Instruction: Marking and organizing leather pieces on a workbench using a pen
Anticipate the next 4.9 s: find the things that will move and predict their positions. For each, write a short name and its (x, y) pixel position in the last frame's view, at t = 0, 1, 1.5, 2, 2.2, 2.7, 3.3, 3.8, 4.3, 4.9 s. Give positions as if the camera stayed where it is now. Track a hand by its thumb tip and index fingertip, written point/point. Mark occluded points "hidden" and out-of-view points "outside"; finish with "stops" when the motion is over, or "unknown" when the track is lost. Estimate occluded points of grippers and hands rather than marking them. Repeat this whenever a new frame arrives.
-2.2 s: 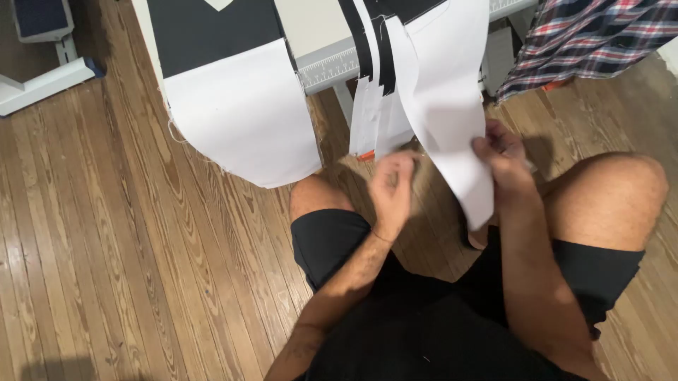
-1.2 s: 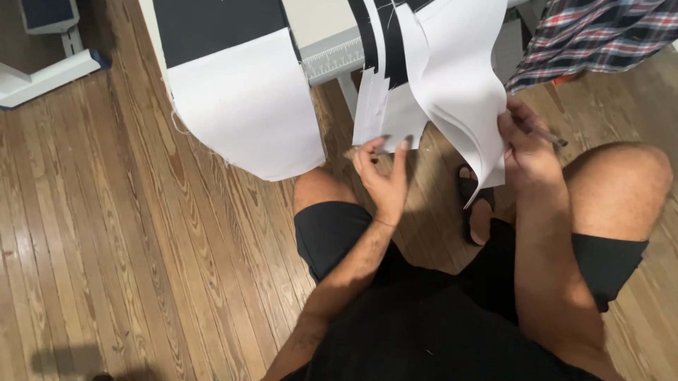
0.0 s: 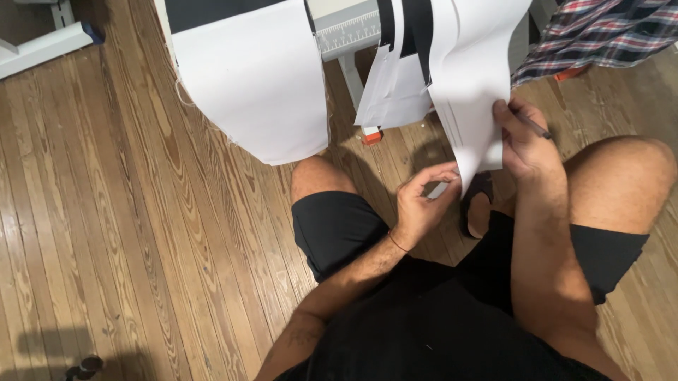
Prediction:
stack of black and white panels with layered edges: (456, 69) (452, 70) (467, 82) (475, 72) (480, 76) (483, 71) (486, 80) (483, 75) (509, 77) (501, 83)
clear ballpoint pen: (532, 124) (532, 122) (565, 116) (554, 116) (567, 114) (555, 113) (566, 111) (580, 104) (644, 65) (598, 90)
left hand: (458, 182)/(453, 165) (434, 157)/(442, 162) (427, 115)/(420, 111) (480, 165)/(478, 156) (436, 126)/(427, 119) (453, 148)/(451, 140) (416, 97)/(408, 100) (462, 128)/(444, 122) (430, 101)/(402, 91) (473, 150)/(480, 127)
right hand: (496, 104)/(491, 98) (502, 101)/(487, 87) (530, 91)/(512, 92) (527, 95)/(510, 78) (531, 93)/(511, 71) (533, 92)/(516, 76) (534, 92)/(511, 77) (544, 78)/(523, 64) (589, 41)/(584, 30) (555, 77)/(533, 56)

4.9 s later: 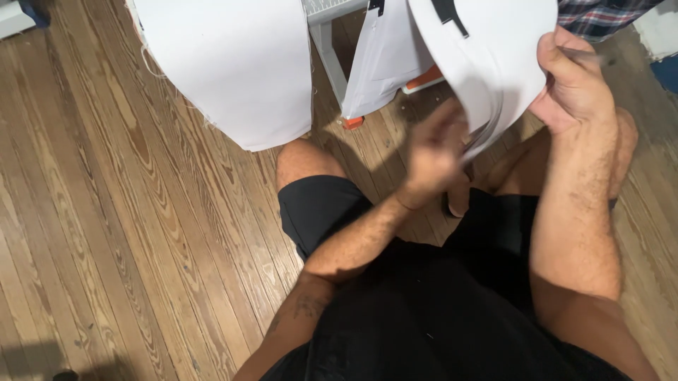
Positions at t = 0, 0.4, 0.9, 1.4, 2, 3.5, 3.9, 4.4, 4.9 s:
stack of black and white panels with layered edges: (487, 53) (482, 53) (484, 54) (503, 52) (480, 54) (474, 40) (478, 31) (472, 18) (473, 33)
clear ballpoint pen: (583, 56) (587, 38) (577, 45) (607, 28) (550, 43) (578, 36) (574, 29) (541, 24) (561, 23)
left hand: (461, 124)/(468, 99) (406, 70)/(389, 75) (435, 96)/(467, 106) (411, 67)/(394, 61) (470, 93)/(469, 85) (447, 131)/(463, 138) (413, 83)/(387, 67) (470, 115)/(472, 104) (418, 83)/(403, 71)
right hand: (542, 43)/(518, 24) (542, 31)/(534, 11) (538, 37)/(522, 12) (560, 19)/outside (527, 31)/(521, 11) (530, 36)/(532, 16) (534, 28)/(535, 6) (518, 39)/(514, 23) (526, 39)/(513, 13)

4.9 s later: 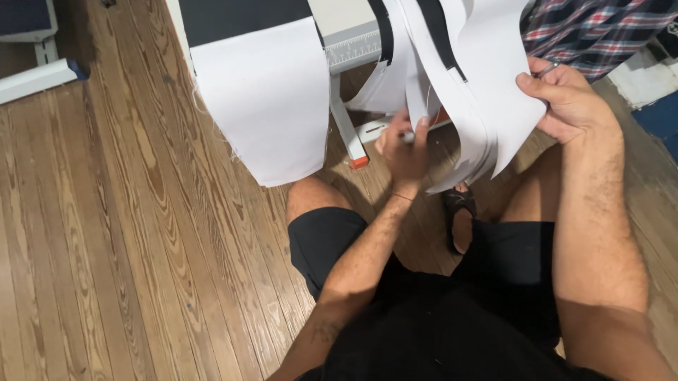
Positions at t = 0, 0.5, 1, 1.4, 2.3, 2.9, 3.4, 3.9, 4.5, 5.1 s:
stack of black and white panels with layered edges: (471, 79) (468, 88) (470, 89) (473, 91) (465, 98) (468, 103) (475, 97) (470, 89) (469, 93) (462, 99)
clear ballpoint pen: (547, 71) (540, 95) (546, 93) (550, 96) (531, 96) (541, 93) (544, 93) (526, 104) (547, 95) (523, 104)
left hand: (425, 121)/(410, 111) (435, 153)/(437, 146) (398, 115)/(375, 109) (389, 115)/(377, 116) (432, 150)/(432, 146) (428, 142)/(423, 144) (428, 124)/(398, 112) (469, 146)/(478, 145) (400, 128)/(381, 126) (435, 161)/(436, 160)
right hand: (518, 84)/(504, 64) (507, 97)/(492, 87) (514, 91)/(495, 80) (517, 91)/(495, 78) (498, 107)/(481, 83) (512, 97)/(496, 81) (511, 98)/(498, 82) (499, 96)/(487, 84) (513, 100)/(496, 81) (500, 102)/(489, 106)

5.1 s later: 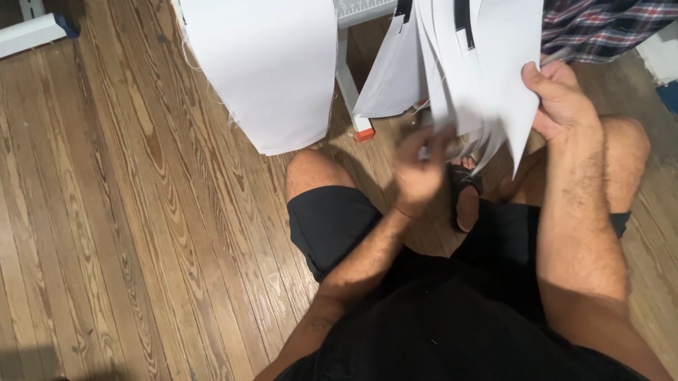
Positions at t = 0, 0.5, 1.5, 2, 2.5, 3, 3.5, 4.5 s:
clear ballpoint pen: (549, 72) (574, 77) (549, 88) (556, 76) (556, 85) (560, 80) (553, 84) (551, 82)
left hand: (448, 133)/(449, 132) (413, 105)/(388, 94) (473, 138)/(470, 138) (436, 103)/(436, 98) (463, 145)/(464, 163) (410, 91)/(396, 95) (430, 138)/(433, 126) (404, 85)/(363, 75)
right hand: (523, 69)/(511, 73) (533, 71)/(529, 66) (520, 73)/(497, 63) (521, 72)/(507, 52) (523, 71)/(509, 48) (527, 69)/(510, 49) (521, 70)/(507, 47) (516, 76)/(503, 59)

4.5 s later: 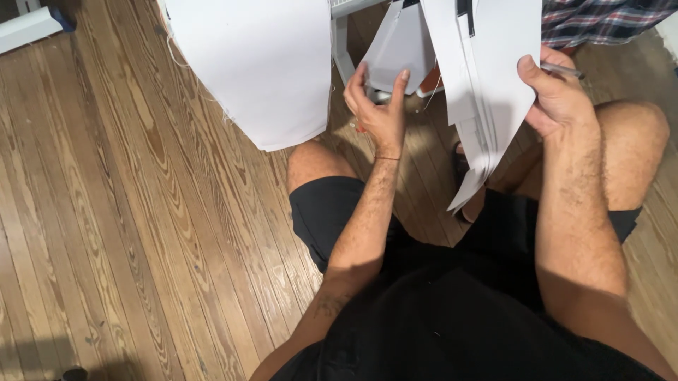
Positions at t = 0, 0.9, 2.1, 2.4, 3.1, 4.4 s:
stack of black and white panels with layered edges: (482, 64) (471, 66) (475, 49) (456, 5) outside outside
clear ballpoint pen: (560, 70) (544, 77) (558, 71) (486, 111) outside outside
left hand: (405, 76)/(362, 65) (412, 85)/(380, 69) (409, 87)/(405, 112) (420, 154)/(418, 177) outside outside
right hand: (523, 64)/(509, 45) (507, 73)/(491, 55) (520, 64)/(515, 60) (458, 127)/(473, 106) outside/(641, 5) outside

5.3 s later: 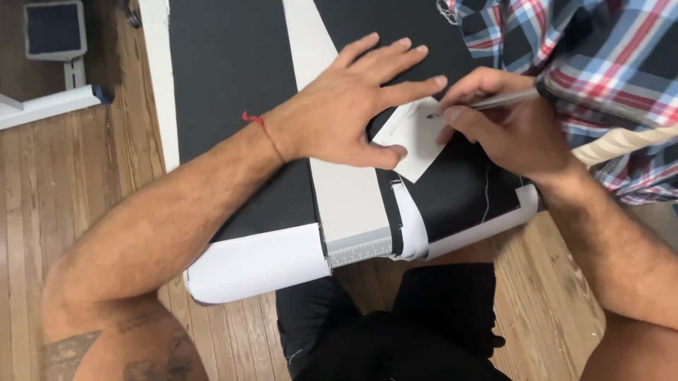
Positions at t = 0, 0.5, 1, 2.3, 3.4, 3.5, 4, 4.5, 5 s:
clear ballpoint pen: (487, 104) (497, 102) (469, 110) (481, 108) (484, 100) (479, 106) (486, 101) (504, 91) (494, 96)
small white paper note: (413, 138) (419, 124) stops
left hand: (400, 154)/(442, 83) (416, 169)/(426, 49) (414, 171)/(435, 93) (413, 173)/(435, 98) stops
right hand: (445, 107)/(442, 110) (477, 101)/(479, 95) (435, 121)/(428, 123) (433, 135)/(424, 139) (435, 126)/(429, 132) (432, 130)/(426, 136) (441, 127)/(433, 138) (458, 114)/(447, 116) (453, 121)/(444, 129)

